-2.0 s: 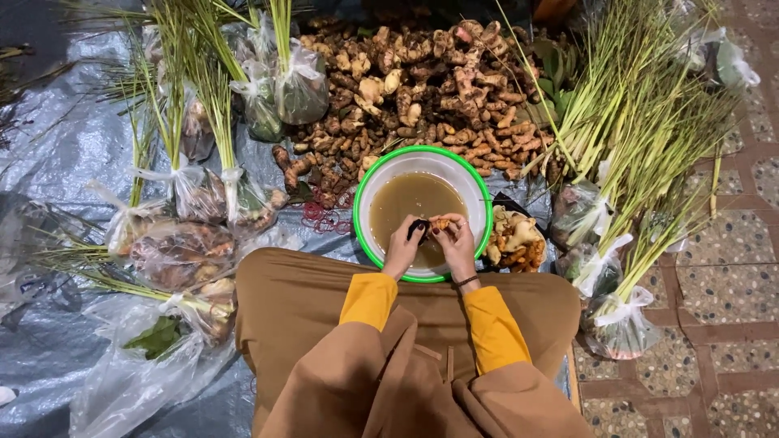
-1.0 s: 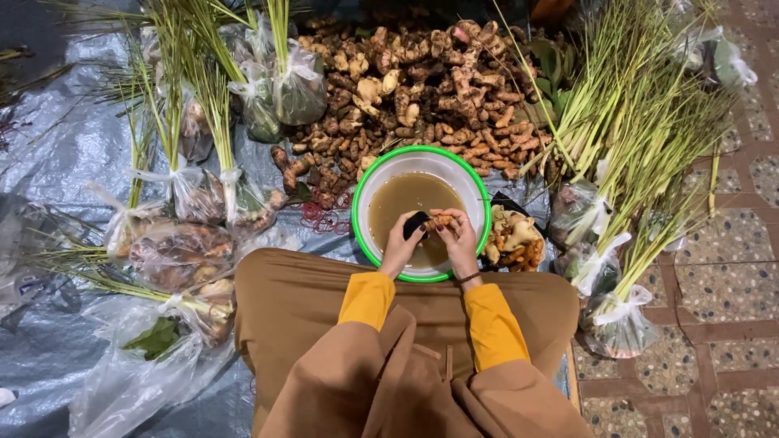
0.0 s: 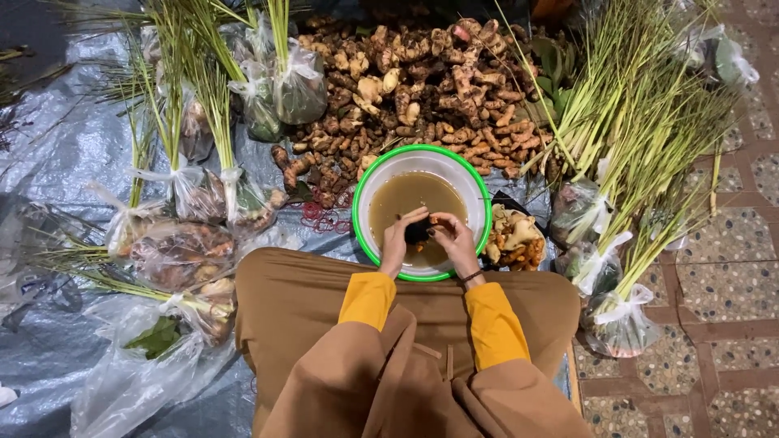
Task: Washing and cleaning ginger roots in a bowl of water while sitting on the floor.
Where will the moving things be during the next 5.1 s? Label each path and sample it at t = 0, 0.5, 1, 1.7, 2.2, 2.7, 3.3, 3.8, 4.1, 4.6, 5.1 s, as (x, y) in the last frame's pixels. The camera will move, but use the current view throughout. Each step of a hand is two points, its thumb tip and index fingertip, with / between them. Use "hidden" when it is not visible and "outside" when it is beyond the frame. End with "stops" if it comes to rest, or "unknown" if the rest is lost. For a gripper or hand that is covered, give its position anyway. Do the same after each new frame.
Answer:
black scouring pad: (417, 230) (419, 227) (411, 228) (412, 227) (413, 227) (413, 228) (413, 229) (441, 221) (439, 228) (445, 218) (459, 224)
orange-brown ginger root: (437, 227) (433, 226) (427, 227) (478, 217) (525, 238) (530, 231) hidden hidden hidden hidden hidden
left hand: (405, 216)/(428, 214) (428, 224)/(426, 223) (407, 223)/(412, 213) (408, 218)/(409, 212) (411, 220)/(412, 214) (414, 222)/(413, 214) (392, 210)/(414, 208) (409, 225)/(409, 219) (415, 241)/(419, 231) (412, 261)/(411, 239) (414, 238)/(415, 231)
right hand: (430, 232)/(434, 214) (430, 235)/(430, 216) (423, 234)/(426, 216) (474, 213)/(485, 199) (517, 242)/(527, 237) (526, 233)/(534, 227) (414, 241)/(410, 217) (441, 230)/(440, 202) (438, 243)/(436, 220) (433, 223)/(439, 210) (467, 199)/(462, 205)

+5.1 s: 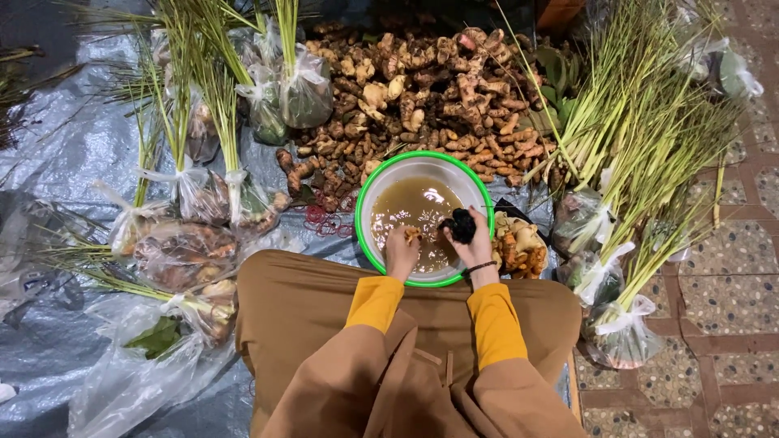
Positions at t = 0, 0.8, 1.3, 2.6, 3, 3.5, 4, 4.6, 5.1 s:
black scouring pad: (461, 226) (455, 236) (454, 235) (448, 234) (446, 230) (450, 226) (441, 223) (438, 230) (448, 222)
orange-brown ginger root: (411, 232) (414, 227) (420, 229) (424, 233) (426, 236) (426, 227) (419, 223) (420, 226) (427, 228)
left hand: (416, 240)/(417, 233) (410, 233)/(414, 221) (410, 225)/(418, 218) (410, 220)/(422, 218) (423, 228)/(430, 224) (420, 234)/(426, 215) (413, 228)/(418, 211) (420, 235)/(423, 216) (425, 237)/(426, 216)
right hand: (470, 202)/(465, 208) (460, 207)/(453, 221) (458, 212)/(452, 219) (448, 214)/(443, 220) (451, 207)/(442, 232) (460, 209)/(454, 224) (429, 224)/(434, 210) (424, 230)/(425, 221) (439, 220)/(439, 211)

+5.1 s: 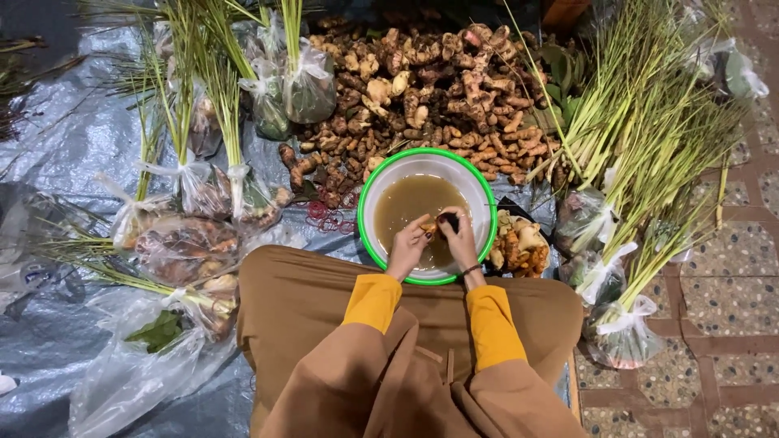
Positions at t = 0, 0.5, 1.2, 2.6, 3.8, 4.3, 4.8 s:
black scouring pad: (449, 221) (453, 222) (447, 224) (449, 227) (454, 222) (439, 234) (429, 232)
left hand: (426, 237)/(427, 215) (425, 241)/(418, 210) (423, 239)/(416, 211) (422, 228)/(417, 212) (420, 231)/(416, 214) (423, 234)/(415, 210) (409, 222)/(421, 219)
right hand: (441, 220)/(441, 211) (444, 219)/(446, 212) (444, 218)/(443, 212) (444, 217)/(446, 213) (454, 212)/(453, 207) (435, 241)/(435, 228) (425, 238)/(420, 219)

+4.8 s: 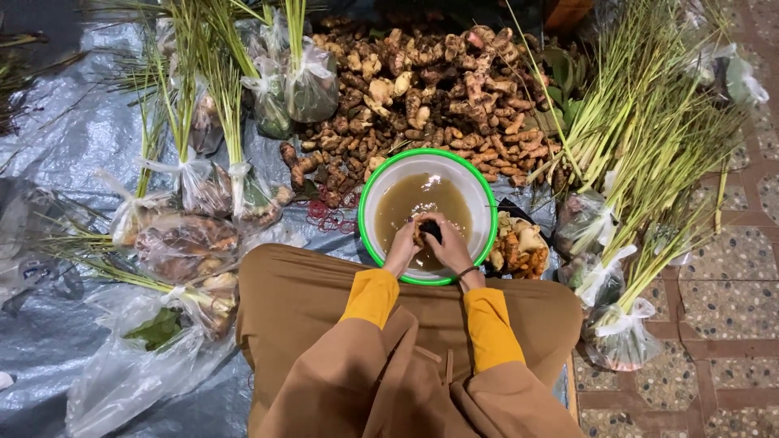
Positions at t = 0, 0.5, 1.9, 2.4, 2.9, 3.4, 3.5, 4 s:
black scouring pad: (431, 230) (431, 231) (433, 231) (444, 225) (447, 223) stops
orange-brown ginger root: (417, 230) (419, 237) (419, 232) (425, 222) (431, 227) stops
left hand: (411, 220)/(423, 217) (412, 216)/(426, 224) (418, 228)/(425, 218) (421, 227)/(424, 210) (437, 239)/(436, 213) stops
right hand: (427, 237)/(423, 217) (425, 234)/(422, 225) (421, 231)/(422, 224) (437, 220)/(438, 213) (444, 219)/(442, 214) (442, 217)/(443, 210) stops

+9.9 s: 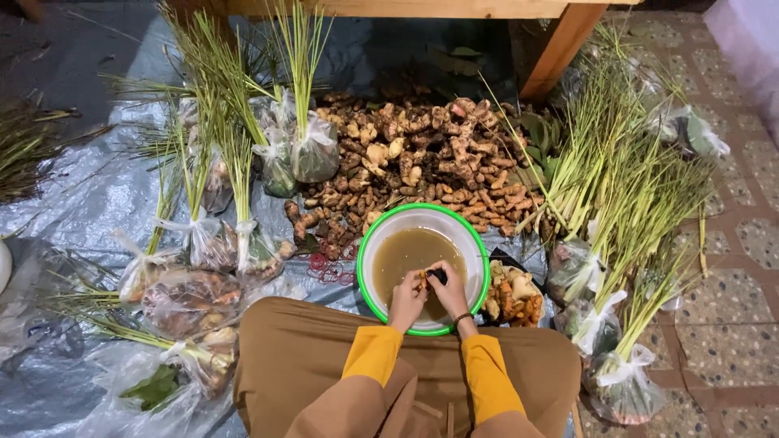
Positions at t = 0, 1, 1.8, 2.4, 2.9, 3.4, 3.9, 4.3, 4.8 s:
black scouring pad: (437, 276) (436, 278) (438, 276) (440, 277) (449, 271) (448, 279) (430, 252) (428, 244) (433, 249)
orange-brown ginger root: (421, 280) (422, 281) (422, 280) (424, 280) (422, 272) (414, 264) (413, 270) stops
left hand: (423, 291)/(424, 274) (423, 290)/(424, 274) (423, 290)/(425, 274) (426, 289)/(429, 274) (419, 282)/(418, 264) (415, 274)/(411, 259) (416, 278)/(413, 262) (425, 276)/(421, 264) (425, 277)/(423, 267)
right hand: (427, 275)/(429, 270) (426, 276)/(427, 272) (428, 273)/(430, 270) (429, 277)/(431, 273) (447, 260)/(453, 259) (442, 259)/(444, 258) (424, 235)/(418, 250) (426, 217)/(418, 251) (432, 226)/(424, 257)

